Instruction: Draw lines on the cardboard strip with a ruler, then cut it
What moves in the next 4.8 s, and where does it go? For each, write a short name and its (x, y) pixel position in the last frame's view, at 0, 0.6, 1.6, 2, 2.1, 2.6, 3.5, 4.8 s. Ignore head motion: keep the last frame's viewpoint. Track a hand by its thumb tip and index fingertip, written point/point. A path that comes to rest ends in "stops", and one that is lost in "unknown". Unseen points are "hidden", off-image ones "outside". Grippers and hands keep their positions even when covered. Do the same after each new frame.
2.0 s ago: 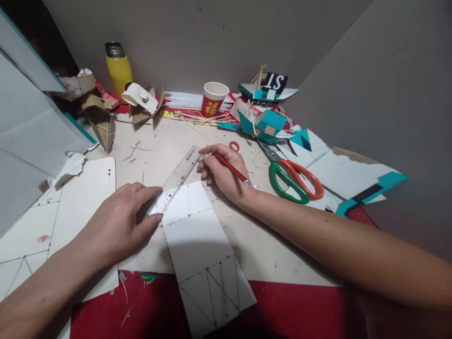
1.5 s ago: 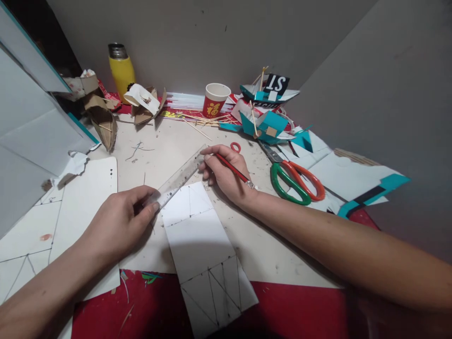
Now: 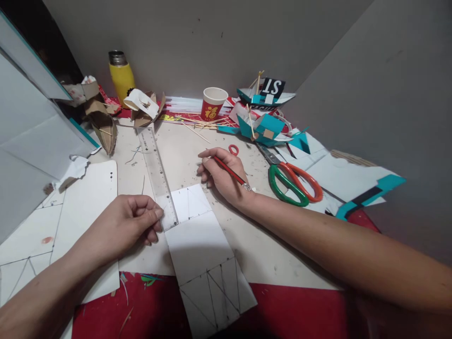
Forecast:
clear plastic ruler: (157, 175) (165, 187) (161, 191) (161, 190) (160, 191) (164, 191) (155, 192) (165, 179)
left hand: (171, 212)/(162, 225) (168, 212)/(156, 233) (197, 255)/(183, 213) (196, 255)/(186, 212) (196, 254)/(186, 212) (173, 236)/(174, 197) (169, 234)/(168, 198) (157, 199)/(159, 184)
right hand: (201, 159)/(200, 158) (202, 160)/(199, 158) (193, 168)/(193, 163) (193, 169)/(193, 164) (193, 170)/(193, 164) (199, 160)/(197, 159) (194, 166)/(194, 162) (200, 161)/(197, 158)

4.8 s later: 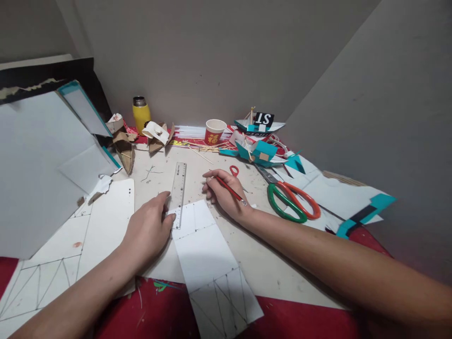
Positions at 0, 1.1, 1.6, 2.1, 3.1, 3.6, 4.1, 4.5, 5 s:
clear plastic ruler: (177, 194) (195, 174) (205, 182) (209, 186) (199, 193) stops
red pencil: (228, 188) (234, 185) (255, 172) (285, 189) (231, 190) stops
left hand: (171, 212)/(172, 198) (176, 192)/(179, 191) (182, 195)/(186, 192) (186, 196)/(189, 193) (185, 199)/(190, 187) (184, 199)/(189, 189) stops
right hand: (207, 179)/(204, 177) (210, 174)/(211, 174) (234, 160)/(234, 160) (253, 165)/(248, 158) (216, 181)/(210, 177) stops

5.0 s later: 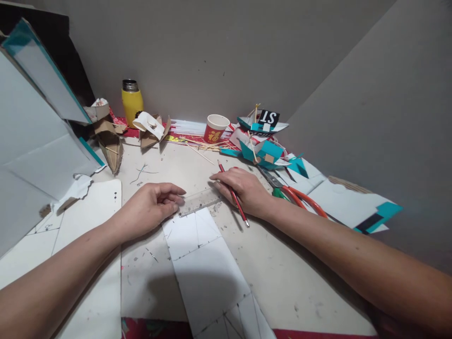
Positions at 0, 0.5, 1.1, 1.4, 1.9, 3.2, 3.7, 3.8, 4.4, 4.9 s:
red pencil: (233, 194) (230, 196) (228, 197) stops

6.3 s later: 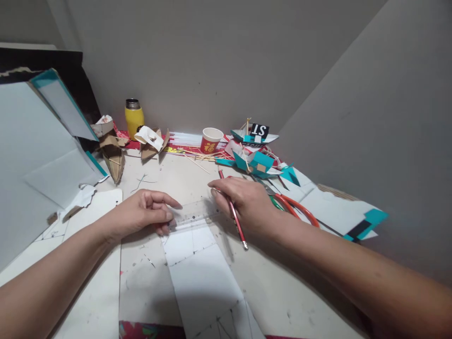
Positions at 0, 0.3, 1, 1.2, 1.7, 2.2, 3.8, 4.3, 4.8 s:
clear plastic ruler: (192, 213) (190, 213) (190, 211) (190, 210) (190, 211) (191, 211) hidden hidden (187, 189)
red pencil: (232, 208) (224, 209) (220, 205) (220, 205) (219, 206) (221, 205) hidden hidden (240, 194)
right hand: (215, 192)/(209, 194) (209, 195)/(203, 196) (205, 195)/(203, 197) stops

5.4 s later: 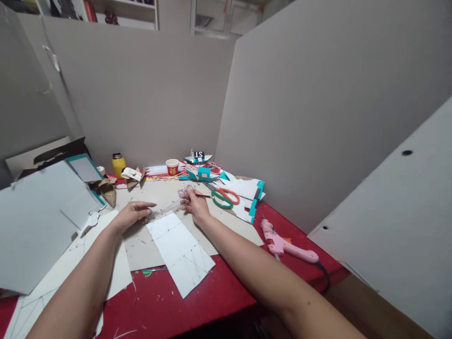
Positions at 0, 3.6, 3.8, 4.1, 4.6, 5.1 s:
clear plastic ruler: (168, 203) (175, 203) (174, 201) (177, 197) (179, 199) (177, 196)
red pencil: (201, 196) (199, 197) (200, 199) (192, 204) (202, 197) (205, 196)
left hand: (155, 213)/(156, 207) (171, 208)/(172, 206) (170, 207)/(169, 203) (170, 207)/(169, 201) (175, 208)/(175, 205) (174, 205)/(174, 203)
right hand: (185, 188)/(183, 190) (182, 189)/(181, 188) (197, 182)/(195, 182) (170, 202)/(173, 203) (186, 188)/(184, 190) (188, 187)/(185, 188)

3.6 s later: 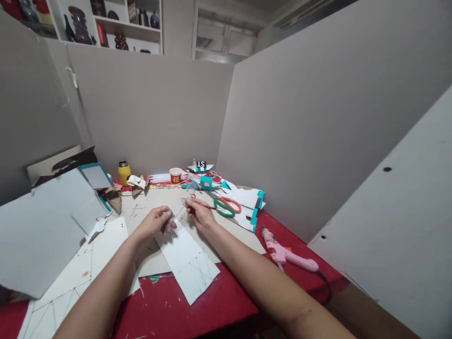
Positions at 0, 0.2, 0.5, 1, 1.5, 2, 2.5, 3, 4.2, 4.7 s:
clear plastic ruler: (179, 210) (179, 209) (182, 204) (184, 207) (181, 204) (182, 204) (183, 203) (178, 207) (169, 197) (175, 199)
red pencil: (203, 205) (204, 207) (197, 212) (206, 205) (209, 205) (203, 209) (203, 210) (203, 206) (204, 255) (202, 253)
right hand: (187, 197)/(185, 195) (201, 191)/(198, 191) (176, 209)/(178, 210) (191, 196)/(188, 198) (193, 195)/(190, 196) (186, 200)/(184, 201) (184, 204)/(183, 204) (187, 200)/(186, 201) (191, 269)/(176, 239) (186, 263)/(176, 232)

